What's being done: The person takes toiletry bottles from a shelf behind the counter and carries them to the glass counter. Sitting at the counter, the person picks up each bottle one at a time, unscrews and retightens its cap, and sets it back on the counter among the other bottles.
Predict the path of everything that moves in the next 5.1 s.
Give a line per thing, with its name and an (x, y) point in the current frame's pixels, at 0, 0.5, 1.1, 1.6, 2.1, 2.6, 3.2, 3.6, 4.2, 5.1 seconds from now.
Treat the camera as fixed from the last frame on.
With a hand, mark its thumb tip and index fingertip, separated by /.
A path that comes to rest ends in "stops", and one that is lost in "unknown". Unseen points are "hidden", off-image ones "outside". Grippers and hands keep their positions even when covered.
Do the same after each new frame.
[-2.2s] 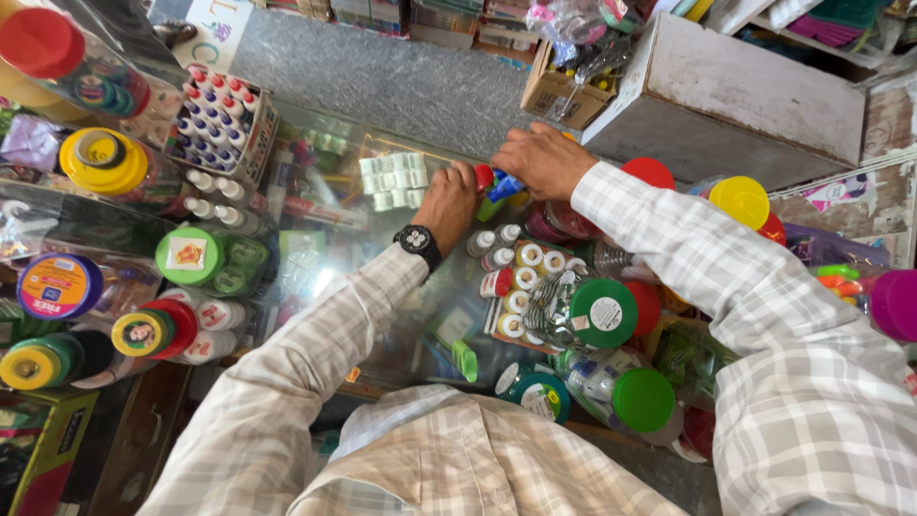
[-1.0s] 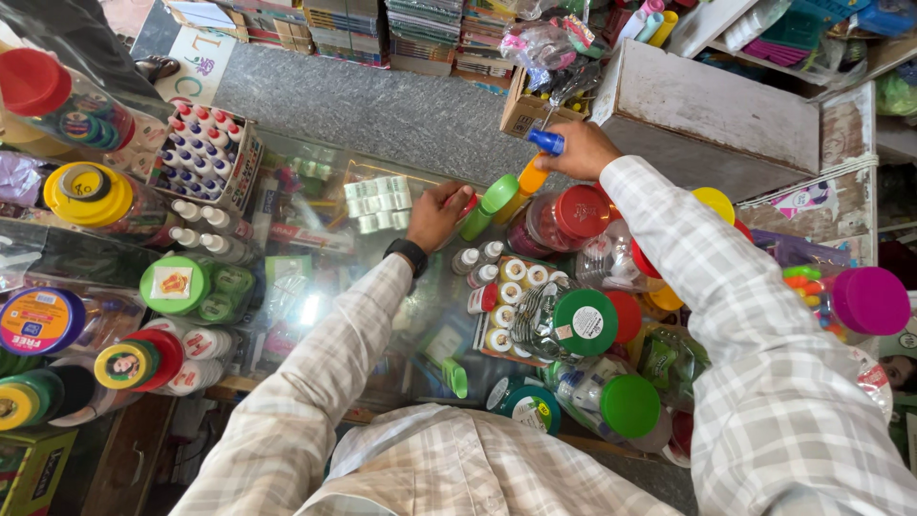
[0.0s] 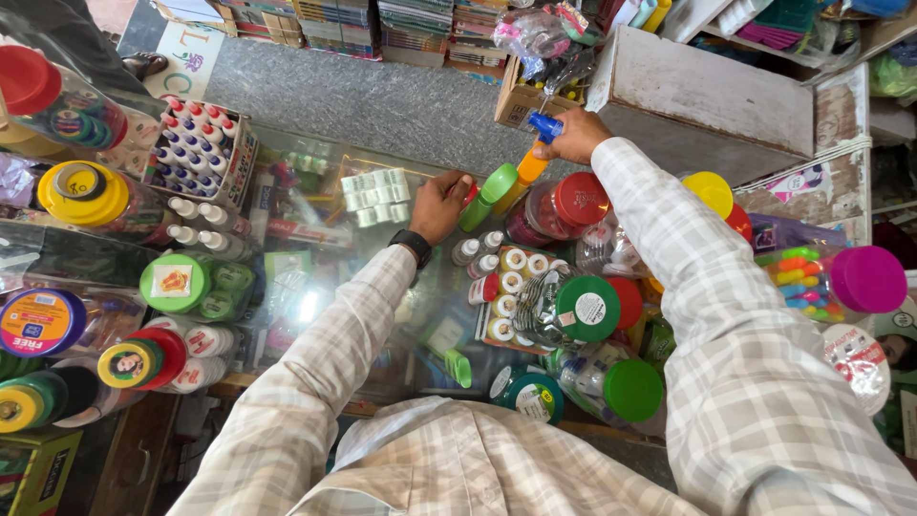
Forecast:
small blue-capped bottle: (546, 128) (560, 111) (614, 354) (543, 438) (384, 347) (371, 338) (343, 317) stops
small blue-capped bottle: hidden hidden (589, 325) (526, 412) hidden hidden hidden (350, 309) stops
left hand: (470, 175)/(472, 178) (477, 211)/(472, 177) (417, 272)/(423, 252) (424, 285)/(438, 251) (380, 371)/(365, 331) (352, 363)/(347, 336) (329, 347)/(313, 316) (251, 292)/(234, 261) outside (462, 406)/(474, 387)
right hand: (521, 158)/(531, 140) (534, 139)/(541, 117) (549, 355)/(563, 315) (483, 441)/(491, 407) (338, 362)/(348, 334) (339, 364)/(337, 337) (330, 340)/(313, 322) (332, 336)/(313, 313) (359, 350)/(352, 312) (500, 440)/(491, 417)

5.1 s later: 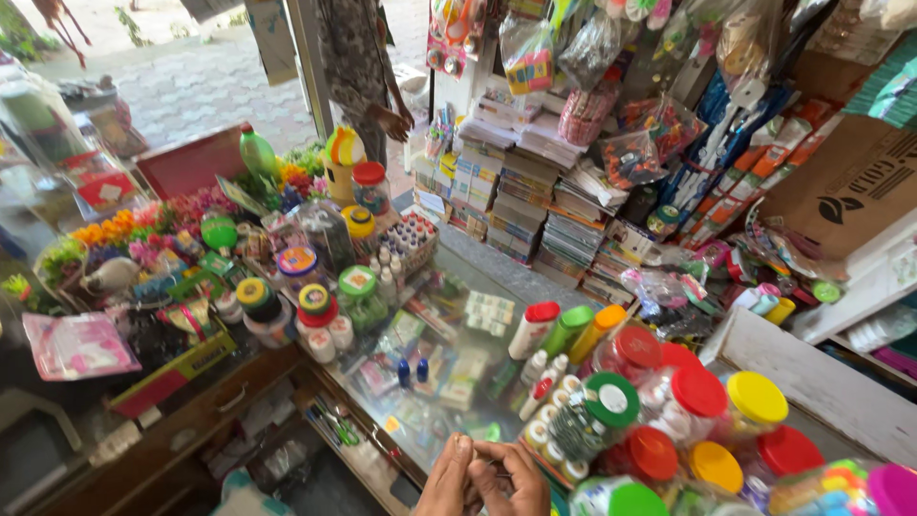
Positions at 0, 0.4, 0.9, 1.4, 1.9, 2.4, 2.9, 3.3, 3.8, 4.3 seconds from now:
orange-brown banknote: hidden hidden hidden outside outside outside outside (493, 412) (482, 450) outside
left hand: (461, 447)/(478, 446) (474, 454)/(480, 434) (494, 499)/(492, 449) (497, 510)/(512, 491) outside outside (534, 505)/(538, 511) (478, 390)/(484, 403) (465, 434)/(443, 439) (511, 515)/(518, 499)
right hand: (477, 469)/(480, 449) (526, 490)/(557, 441) (501, 502)/(533, 437) outside outside outside (511, 515)/outside (492, 416)/(498, 403) (522, 453)/(523, 436) (588, 502)/(583, 487)

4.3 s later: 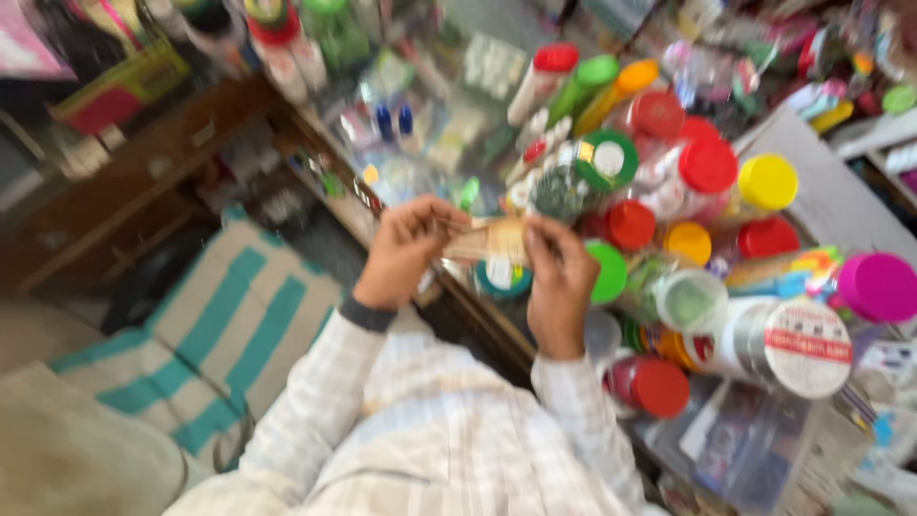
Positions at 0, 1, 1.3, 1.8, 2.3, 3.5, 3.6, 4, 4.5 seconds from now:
small bottle with light green cap: (467, 195) (467, 195) (467, 195) (467, 195) (460, 192) (436, 182) (439, 167) (453, 146) (463, 117)
orange-brown banknote: (484, 239) (338, 190) hidden hidden hidden hidden hidden hidden hidden
left hand: (453, 234)/(461, 220) (340, 194)/(334, 181) (339, 187)/(326, 182) (430, 201)/(444, 145) (457, 201)/(467, 187) (460, 196)/(447, 191) (459, 178)/(447, 174) (466, 144)/(469, 129) (465, 121)/(480, 98)
right hand: (531, 231)/(530, 219) (479, 228)/(476, 220) (504, 215)/(502, 221) (447, 189)/(454, 162) (472, 235)/(483, 214) (460, 232)/(462, 217) (459, 219)/(461, 205) (456, 152)/(461, 144) (468, 118)/(487, 92)

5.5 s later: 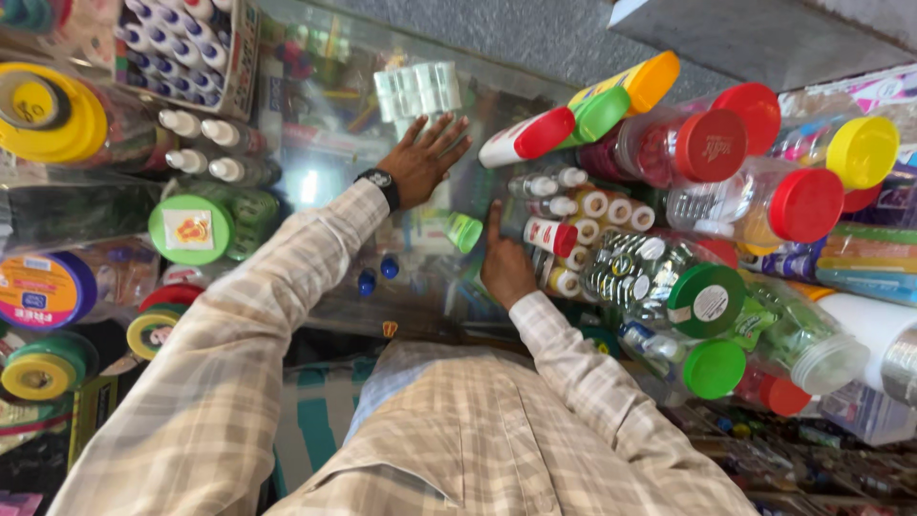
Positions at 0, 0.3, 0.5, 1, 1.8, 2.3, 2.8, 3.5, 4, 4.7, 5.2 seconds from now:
white bottle with red cap: (521, 139) (521, 139) (521, 139) (521, 139) hidden hidden hidden hidden (549, 126) stops
yellow bottle with orange cap: (630, 86) (630, 86) (630, 86) (630, 86) (630, 86) (609, 104) (629, 93) (642, 87) (629, 89) (630, 92) (637, 88)
left hand: (459, 171)/(492, 124) (445, 179)/(471, 153) (435, 186)/(449, 162) (458, 236)/(451, 213) (601, 156)/(586, 109) (589, 139)/(575, 121) (619, 140)/(579, 123) (602, 148)/(582, 128) (549, 163)/(548, 117) (560, 165)/(555, 122) (560, 160)/(550, 128)
right hand: (489, 250)/(501, 187) (465, 221)/(500, 159) (466, 205)/(495, 140) (468, 321)/(481, 312) (668, 158)/(653, 62) (620, 135)/(608, 97) (627, 144)/(650, 19) (646, 128)/(648, 19) (638, 138)/(610, 59) (634, 142)/(615, 61) (675, 122)/(689, 27)

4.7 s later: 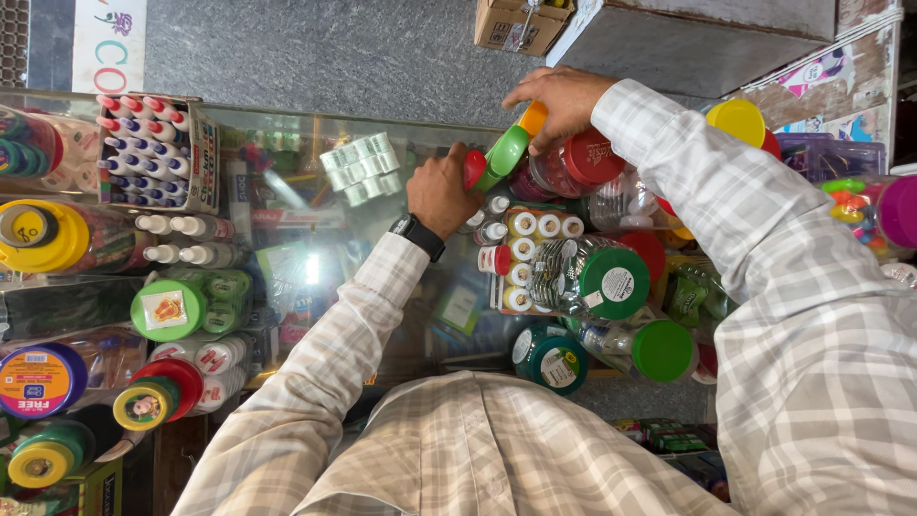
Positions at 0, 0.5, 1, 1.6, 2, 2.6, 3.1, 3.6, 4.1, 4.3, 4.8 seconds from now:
tall green bottle: (502, 158) (502, 158) (504, 158) (508, 159) (519, 159) (509, 141) (504, 137) (502, 134) (503, 135) (497, 142) (494, 146)
yellow bottle with orange cap: (530, 122) (534, 118) (534, 118) (534, 118) (534, 118) (527, 133) (519, 136) stops
left hand: (478, 193)/(463, 158) (477, 189)/(461, 164) (496, 188)/(475, 153) (511, 188)/(487, 151) (532, 183)/(506, 141) (516, 164)/(492, 144) (507, 163)/(484, 142) (503, 162)/(482, 139) (502, 168)/(484, 132) (497, 180)/(475, 139) (471, 181)/(450, 161)
right hand: (533, 160)/(501, 101) (546, 136)/(534, 63) (832, 334)/(879, 300) (720, 438)/(733, 417) (652, 278)/(668, 254) (541, 162)/(520, 105) (532, 147)/(529, 118) (528, 156)/(523, 122) (529, 164)/(519, 115) stops

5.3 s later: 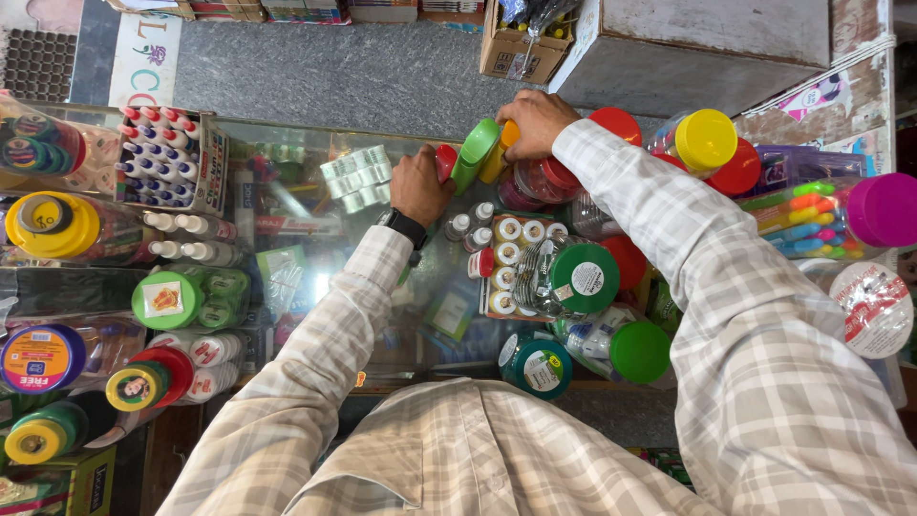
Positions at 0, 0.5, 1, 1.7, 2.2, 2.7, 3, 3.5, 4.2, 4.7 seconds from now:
white bottle with red cap: (444, 163) (439, 171) (442, 170) (440, 165) (439, 168) (436, 167) (433, 174) (406, 145) (373, 337) (371, 375)
tall green bottle: (474, 152) (467, 159) (455, 159) (432, 143) (413, 157) (389, 142) (262, 171) stops
yellow bottle with orange cap: (500, 149) (489, 158) (442, 145) stops
left hand: (452, 182)/(434, 162) (433, 163)/(425, 162) (436, 162)/(436, 158) (430, 156)/(428, 153) (440, 164)/(431, 161) (449, 177)/(425, 146) (427, 217)/(449, 148) (436, 179)/(375, 131) (365, 272)/(335, 186) (345, 284)/(340, 248)
right hand: (503, 169)/(496, 120) (454, 125)/(450, 115) (433, 155)/(435, 151) (431, 149)/(431, 151) (431, 150)/(422, 147) (476, 166)/(445, 121) (470, 148)/(445, 86) (425, 172)/(442, 111) (399, 240)/(385, 190) (382, 307)/(371, 252)

